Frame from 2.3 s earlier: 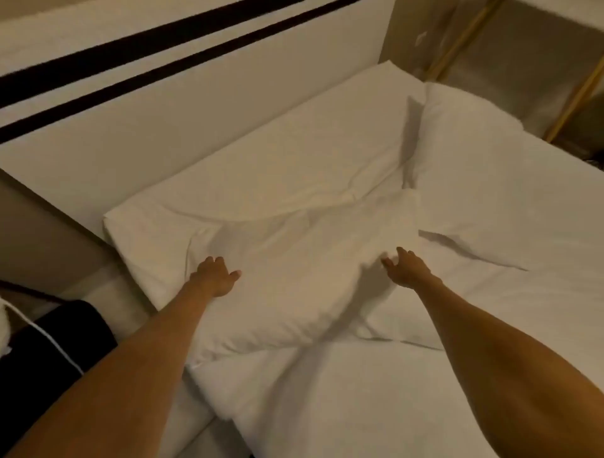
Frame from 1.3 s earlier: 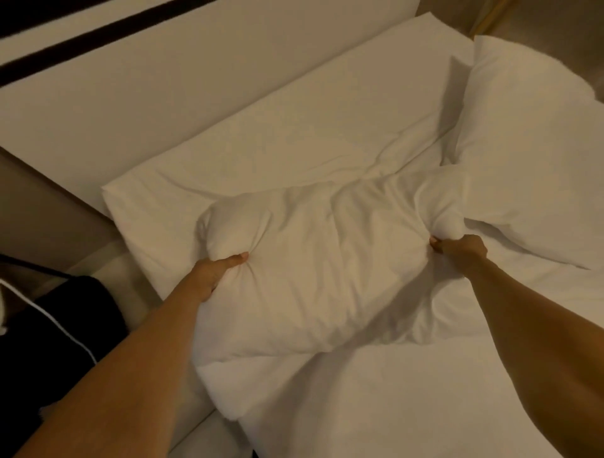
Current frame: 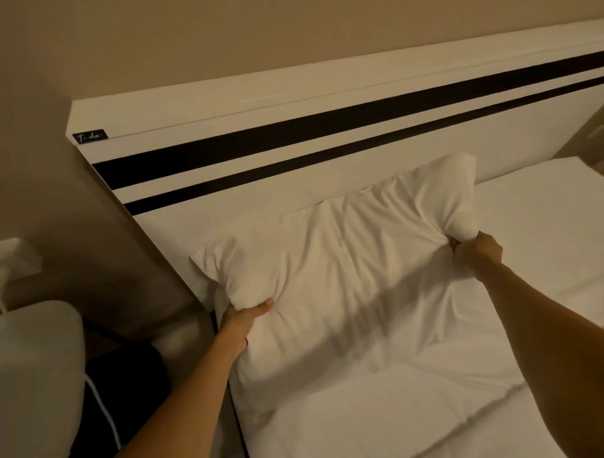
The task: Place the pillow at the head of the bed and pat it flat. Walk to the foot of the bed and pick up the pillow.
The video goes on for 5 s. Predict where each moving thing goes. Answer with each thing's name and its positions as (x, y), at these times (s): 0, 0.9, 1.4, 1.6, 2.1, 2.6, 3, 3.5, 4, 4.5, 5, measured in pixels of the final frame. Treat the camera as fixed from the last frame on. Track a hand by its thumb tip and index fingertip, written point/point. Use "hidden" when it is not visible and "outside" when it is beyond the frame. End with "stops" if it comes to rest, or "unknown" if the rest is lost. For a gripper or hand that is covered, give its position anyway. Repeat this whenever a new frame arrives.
white pillow: (344, 279) (340, 295) (327, 288) (329, 289) (340, 289) (339, 292) (344, 296) (338, 295) (355, 323) stops
left hand: (275, 297)/(250, 293) (281, 273)/(251, 263) (320, 267)/(299, 249) (305, 269)/(281, 253) (331, 255)/(305, 244) (303, 322)/(280, 304) (309, 305)/(282, 291) (307, 350)/(281, 329) (310, 336)/(279, 311) (451, 395)/(357, 298) unknown
right hand: (455, 240)/(463, 244) (403, 248)/(411, 234) (347, 245)/(347, 231) (373, 237)/(376, 223) (370, 232)/(371, 216) (412, 272)/(413, 254) (421, 270)/(427, 252) (420, 293)/(426, 274) (468, 300)/(484, 284) outside unknown

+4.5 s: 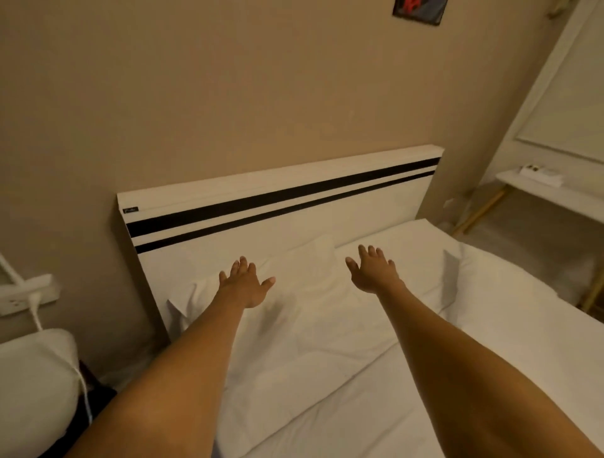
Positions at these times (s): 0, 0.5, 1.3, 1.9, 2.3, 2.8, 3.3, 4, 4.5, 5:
left hand: (273, 276)/(251, 259) (341, 227)/(312, 193) outside unknown
right hand: (349, 258)/(362, 245) (448, 236)/(470, 222) unknown

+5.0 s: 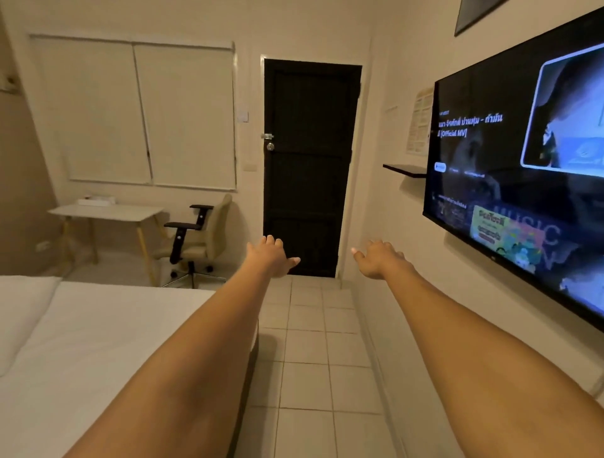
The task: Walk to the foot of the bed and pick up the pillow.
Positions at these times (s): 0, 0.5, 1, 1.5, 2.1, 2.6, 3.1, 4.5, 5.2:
left hand: (298, 258)/(279, 237) (276, 227)/(262, 214) (273, 203)/(261, 194) (271, 189)/(259, 183) (242, 180)/(230, 176) (212, 177)/(200, 175) (186, 181)/(171, 178) (59, 197)/(40, 200) outside
right hand: (354, 250)/(368, 240) (316, 225)/(325, 217) (305, 200)/(312, 195) (295, 183)/(299, 180) (261, 177)/(263, 175) (229, 172)/(230, 171) (199, 173)/(196, 172) (67, 183)/(58, 183) outside

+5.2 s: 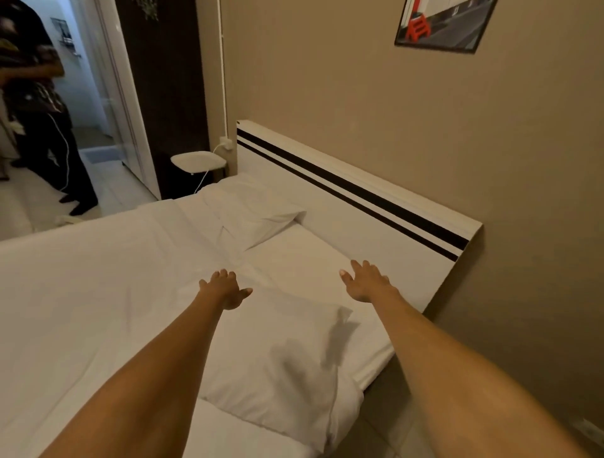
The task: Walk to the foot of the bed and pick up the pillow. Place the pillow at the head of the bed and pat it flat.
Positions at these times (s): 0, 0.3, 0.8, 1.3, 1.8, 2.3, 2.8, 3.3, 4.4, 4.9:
white pillow: (269, 359) (269, 359) (269, 359) (269, 359) (254, 350) (259, 344) (285, 310) (323, 277) (330, 278) (330, 274)
left hand: (250, 287)/(229, 271) (241, 275)/(219, 266) (229, 309)/(204, 315) (229, 345)/(209, 360) (217, 361)/(205, 393) (220, 356)/(217, 375) (249, 308)/(248, 321) (295, 269)/(291, 281) (310, 270)/(290, 280) (324, 244)/(320, 236)
right hand: (343, 271)/(355, 261) (323, 247)/(332, 240) (282, 255)/(282, 249) (270, 287)/(270, 281) (259, 298)/(267, 297) (263, 291)/(267, 290) (295, 258)/(296, 258) (338, 235)/(340, 235) (352, 245)/(358, 242) (348, 251)/(353, 246)

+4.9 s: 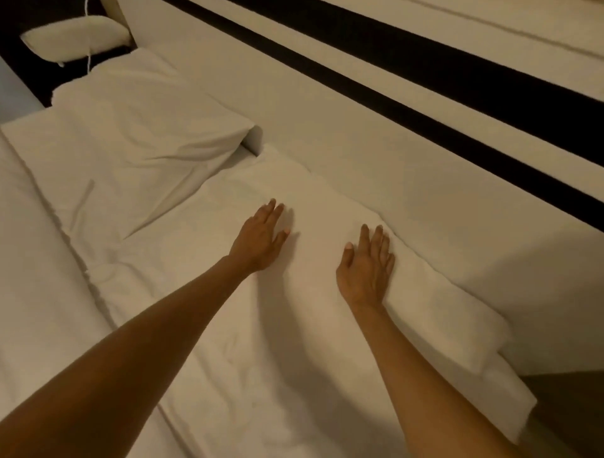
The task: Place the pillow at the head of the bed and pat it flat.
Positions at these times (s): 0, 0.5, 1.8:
left hand: (288, 228)/(279, 201) (326, 229)/(330, 210) (269, 254)/(267, 226)
right hand: (352, 246)/(368, 225) (360, 258)/(377, 243) (357, 353)/(385, 335)

